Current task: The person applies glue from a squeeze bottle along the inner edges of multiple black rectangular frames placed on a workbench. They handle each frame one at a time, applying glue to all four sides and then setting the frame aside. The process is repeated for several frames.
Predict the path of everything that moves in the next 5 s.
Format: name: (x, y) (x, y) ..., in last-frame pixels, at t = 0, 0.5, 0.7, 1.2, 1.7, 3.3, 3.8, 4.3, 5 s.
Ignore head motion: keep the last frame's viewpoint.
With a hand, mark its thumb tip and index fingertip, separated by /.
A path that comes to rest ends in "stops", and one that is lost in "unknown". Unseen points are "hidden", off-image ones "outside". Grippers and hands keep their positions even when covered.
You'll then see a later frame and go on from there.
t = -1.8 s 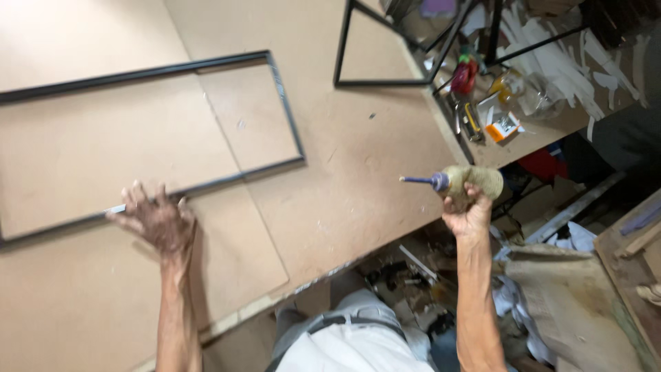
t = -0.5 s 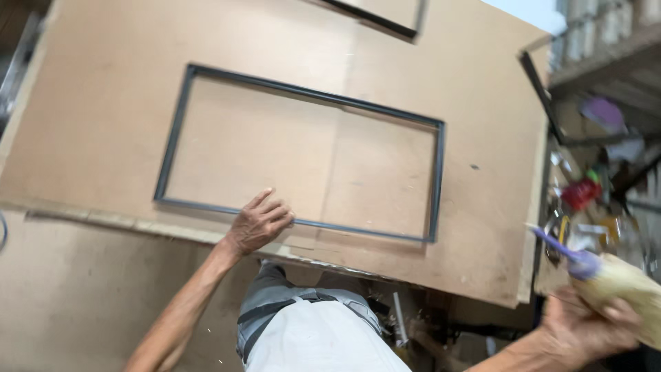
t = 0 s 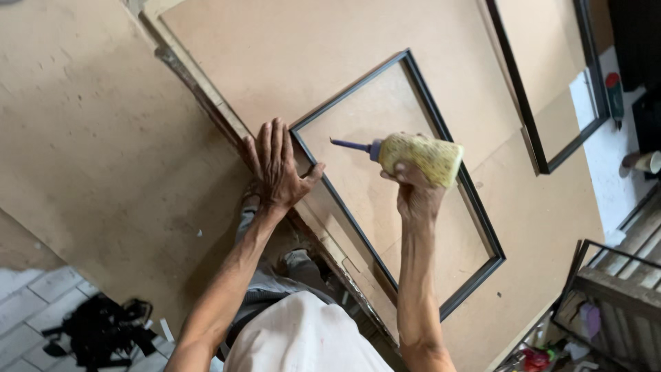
yellowish glue squeeze bottle with purple nozzle: (416, 159) (369, 140) (365, 149) (419, 118) (453, 89) (448, 324) outside (420, 300) (329, 137)
black rectangular frame: (398, 186) (392, 181) (391, 180) (389, 183) (389, 182) hidden hidden (353, 193) (383, 193)
left hand: (320, 164)/(281, 125) (322, 171)/(282, 132) (323, 174)/(281, 133) (316, 177)/(278, 139) (313, 180)/(274, 141) unknown
right hand: (402, 166)/(418, 141) (357, 151)/(368, 124) (349, 158)/(366, 129) (406, 122)/(418, 105) (436, 90)/(453, 78) (438, 315)/(464, 306) outside/(435, 362) (403, 306)/(414, 290) (308, 149)/(335, 127)

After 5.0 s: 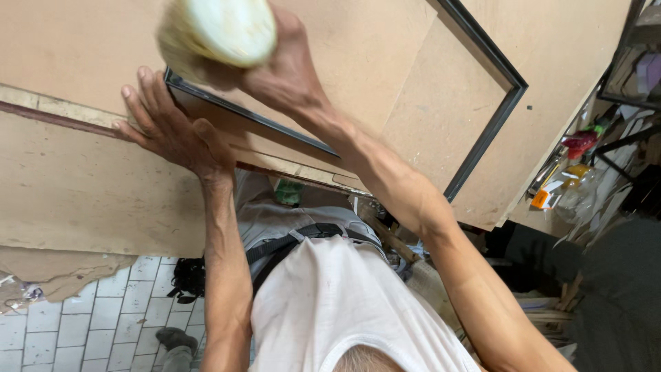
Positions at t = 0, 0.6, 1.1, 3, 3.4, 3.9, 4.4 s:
yellowish glue squeeze bottle with purple nozzle: (217, 33) (441, 176) (513, 213) outside outside outside outside
black rectangular frame: (341, 62) (321, 66) (318, 58) outside stops
black rectangular frame: (638, 57) hidden hidden outside outside (359, 30) (342, 41)
left hand: (196, 122)/(157, 77) (155, 102)/(110, 63) (318, 164)/(320, 114) outside (465, 182)/(474, 169) (216, 26)/outside (238, 80)/(157, 53)
right hand: (203, 72)/(216, 10) (430, 179)/(438, 162) (503, 214)/(508, 210) (646, 266)/outside outside outside (273, 16)/outside

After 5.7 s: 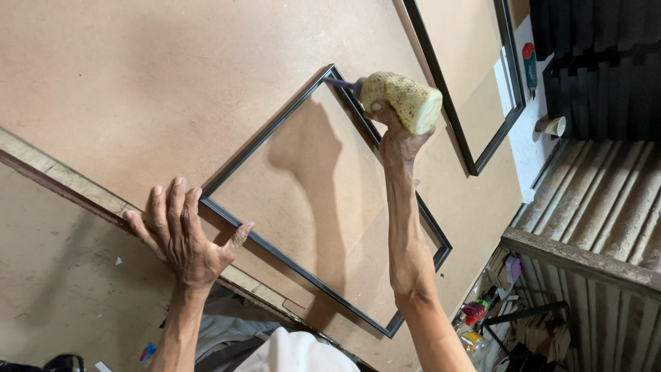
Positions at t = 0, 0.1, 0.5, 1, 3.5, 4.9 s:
yellowish glue squeeze bottle with purple nozzle: (399, 100) (397, 102) (399, 149) (441, 221) (393, 315) (352, 319)
black rectangular frame: (328, 202) (329, 202) (330, 203) (322, 190) (304, 223) (319, 237)
left hand: (250, 224)/(196, 186) (250, 224)/(196, 186) (250, 222)/(194, 185) (227, 217)/(170, 177) (216, 222)/(156, 198) (181, 215)/(172, 180)
right hand: (380, 105)/(395, 87) (379, 104)/(397, 85) (373, 150)/(402, 130) (421, 216)/(443, 208) (382, 324)/(389, 307) (344, 322)/(355, 304)

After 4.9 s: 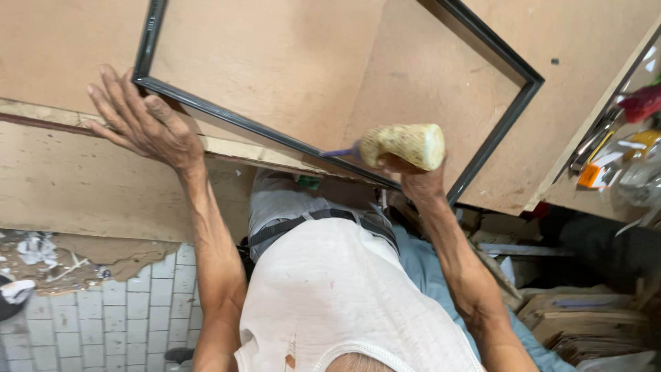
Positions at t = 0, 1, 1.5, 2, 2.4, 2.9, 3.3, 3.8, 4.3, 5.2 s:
yellowish glue squeeze bottle with purple nozzle: (399, 147) (545, 177) (553, 189) (538, 235) (503, 289) (526, 293) (634, 353) outside (588, 28) outside
black rectangular frame: (330, 67) (321, 48) outside outside stops
black rectangular frame: outside outside outside outside outside outside outside (364, 3) outside outside
left hand: (146, 96)/(135, 67) (303, 149)/(300, 122) outside (599, 94)/(621, 83) outside outside unknown
right hand: (388, 154)/(399, 130) (537, 180)/(537, 176) (550, 191)/(554, 190) (542, 238)/(540, 230) (504, 290)/(504, 284) (526, 292)/(527, 287) (633, 362)/(638, 355) outside (570, 37)/(585, 19) outside

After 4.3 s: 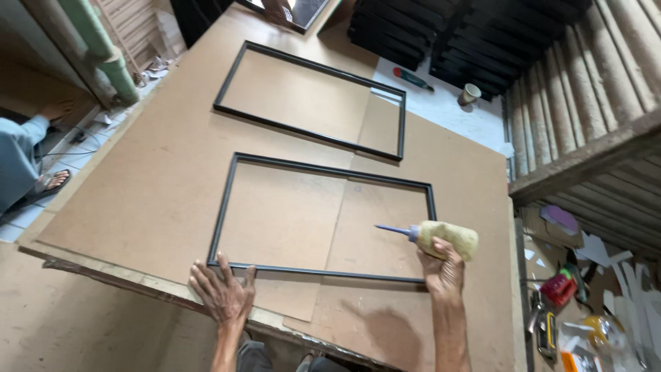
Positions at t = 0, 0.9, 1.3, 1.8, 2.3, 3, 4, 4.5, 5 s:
yellowish glue squeeze bottle with purple nozzle: (445, 240) (263, 204) (250, 215) (256, 215) (277, 169) (273, 162) (442, 224) (425, 239) (410, 338)
black rectangular frame: (328, 219) (296, 226) (291, 224) (291, 223) (291, 222) (295, 225) (293, 242) (287, 241) (292, 248)
left hand: (255, 265)/(217, 246) (232, 253)/(181, 244) (234, 253)/(183, 246) (234, 258)/(184, 251) (231, 263)/(182, 256) (230, 263)/(181, 255) (210, 270)/(157, 256) (205, 274)/(153, 255) (203, 280)/(147, 268)
right hand: (438, 244)/(442, 236) (260, 212)/(260, 204) (247, 225)/(246, 215) (250, 219)/(254, 203) (271, 176)/(274, 163) (265, 171)/(270, 148) (429, 222)/(438, 217) (416, 242)/(427, 226) (402, 341)/(412, 315)

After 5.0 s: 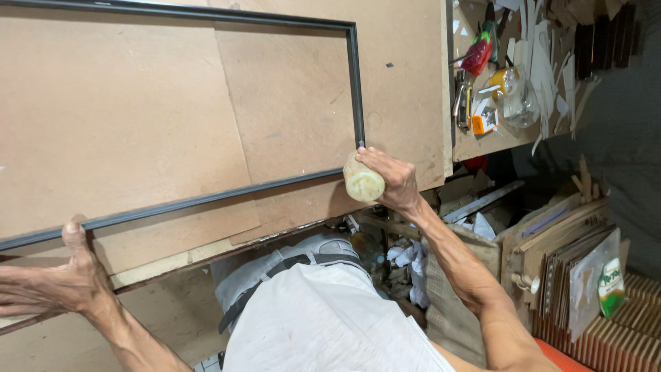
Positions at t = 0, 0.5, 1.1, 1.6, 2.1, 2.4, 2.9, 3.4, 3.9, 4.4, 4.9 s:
yellowish glue squeeze bottle with purple nozzle: (362, 177) (345, 137) outside (154, 150) (327, 141) (371, 133) (468, 171) (327, 263) (362, 301) (359, 272) (305, 257)
black rectangular frame: (176, 119) (173, 114) (220, 102) (210, 108) (162, 102) (134, 91) (136, 89) (207, 47) (207, 47) hidden hidden
left hand: (81, 230)/outside (83, 222)/outside (69, 234)/outside (42, 248)/outside (7, 246)/outside outside (147, 199)/(98, 186) (325, 283)/(339, 240) (376, 316)/(380, 296) (362, 283)/(358, 267) (308, 261)/(311, 250)
right hand: (355, 182)/(359, 155) (340, 153)/(336, 129) (32, 174)/outside (150, 173)/(143, 142) (318, 155)/(315, 134) (362, 147)/(361, 127) (484, 178)/(470, 169) (329, 268)/(317, 259) (334, 313)/(360, 286) (365, 289)/(376, 274) (364, 256)/(377, 261)

